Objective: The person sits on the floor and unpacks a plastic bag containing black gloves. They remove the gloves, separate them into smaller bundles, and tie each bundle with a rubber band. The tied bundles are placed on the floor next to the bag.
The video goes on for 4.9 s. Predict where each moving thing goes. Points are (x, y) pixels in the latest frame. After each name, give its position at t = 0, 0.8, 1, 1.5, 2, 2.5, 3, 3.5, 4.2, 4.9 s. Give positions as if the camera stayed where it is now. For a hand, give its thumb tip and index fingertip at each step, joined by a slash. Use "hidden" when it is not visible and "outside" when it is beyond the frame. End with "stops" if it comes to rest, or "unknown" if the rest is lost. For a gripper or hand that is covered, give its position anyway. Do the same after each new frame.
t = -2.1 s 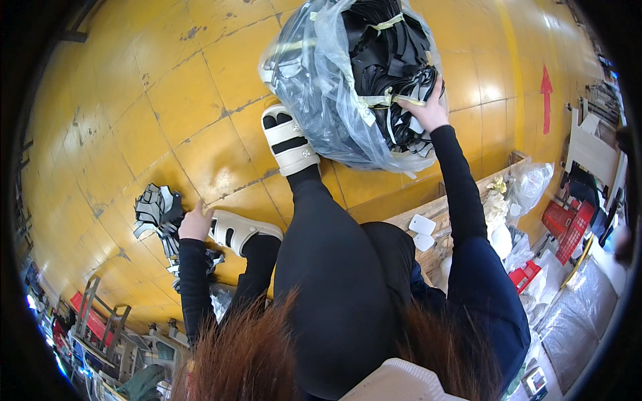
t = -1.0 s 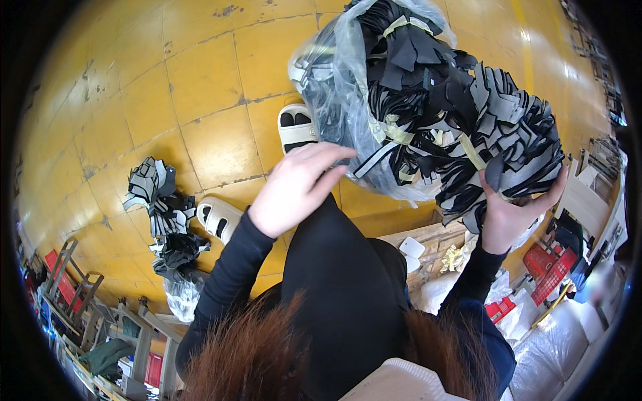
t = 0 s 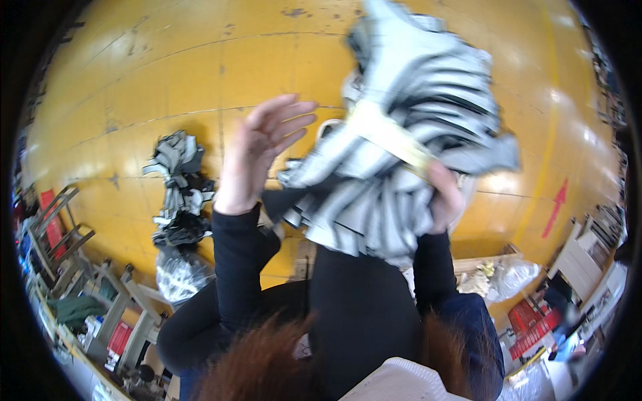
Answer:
bundle of black and grey fabric pieces: (401, 140) (254, 135) (253, 134) (256, 137) (266, 149) (260, 143) (274, 150) (267, 151) (292, 137) (287, 138)
pale yellow tie strip: (389, 135) (263, 144) (261, 144) (263, 146) (277, 151) (267, 152) (269, 159) (282, 167) (289, 156) (294, 145)
left hand: (235, 114)/(294, 97) (262, 150)/(251, 141) (255, 148)/(247, 137) (248, 146)/(245, 141) (262, 153)/(262, 150) (263, 153)/(262, 151) (262, 151)/(266, 150) (237, 151)/(230, 148) (288, 171)/(270, 135) (277, 145)/(275, 137)
right hand: (423, 169)/(431, 137) (293, 155)/(290, 143) (283, 154)/(276, 142) (289, 154)/(283, 142) (297, 154)/(293, 145) (271, 156)/(268, 148) (271, 165)/(276, 164) (293, 170)/(291, 167) (286, 174)/(280, 169) (314, 171)/(307, 159)

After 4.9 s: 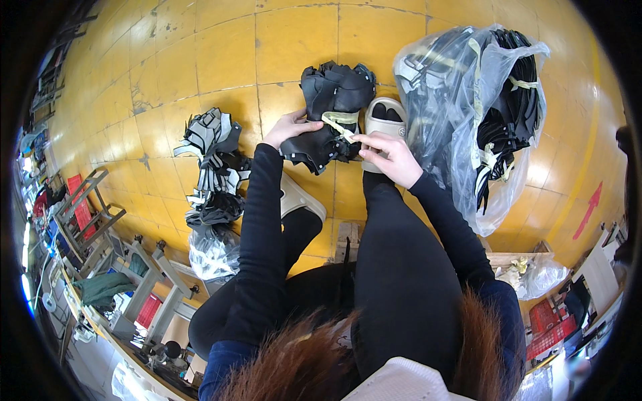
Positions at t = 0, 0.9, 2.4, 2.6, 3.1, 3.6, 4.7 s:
bundle of black and grey fabric pieces: (331, 115) (337, 112) (320, 112) (325, 112) (326, 115) (319, 113) (317, 116)
pale yellow tie strip: (341, 124) (356, 139) (334, 119) (340, 127) (352, 130) (436, 138) (404, 179)
left hand: (321, 123)/(318, 113) (318, 119)/(320, 104) (340, 131)/(319, 108) (339, 131)/(321, 110) (346, 136)/(328, 107) (341, 131)/(321, 108) (406, 153)/(410, 144)
right hand: (363, 153)/(355, 139) (370, 174)/(367, 163) (429, 162)/(426, 146) (331, 144)/(356, 133) (355, 139)/(366, 145) (446, 157)/(449, 157) (405, 180)/(413, 159)

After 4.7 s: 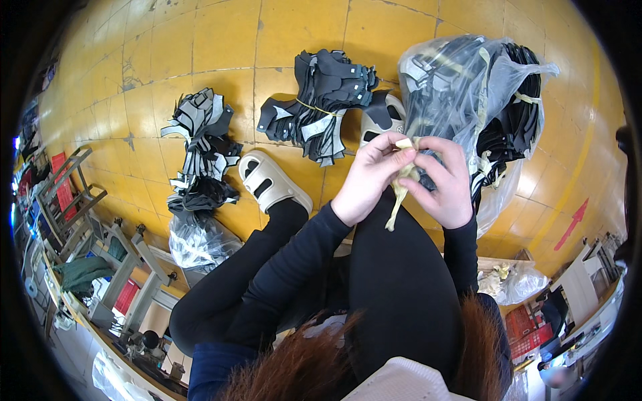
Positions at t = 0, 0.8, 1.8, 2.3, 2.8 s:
pale yellow tie strip: (403, 178) (414, 129) (420, 160) (401, 159) hidden
left hand: (408, 152)/(412, 143) (414, 139)/(418, 119) (409, 140)/(431, 139) (398, 131)/(413, 144) (386, 152)/(406, 137)
right hand: (404, 179)/(414, 159) (398, 176)/(404, 164) (397, 173)/(409, 167) (488, 130)/(534, 129) (351, 196)/(331, 139)

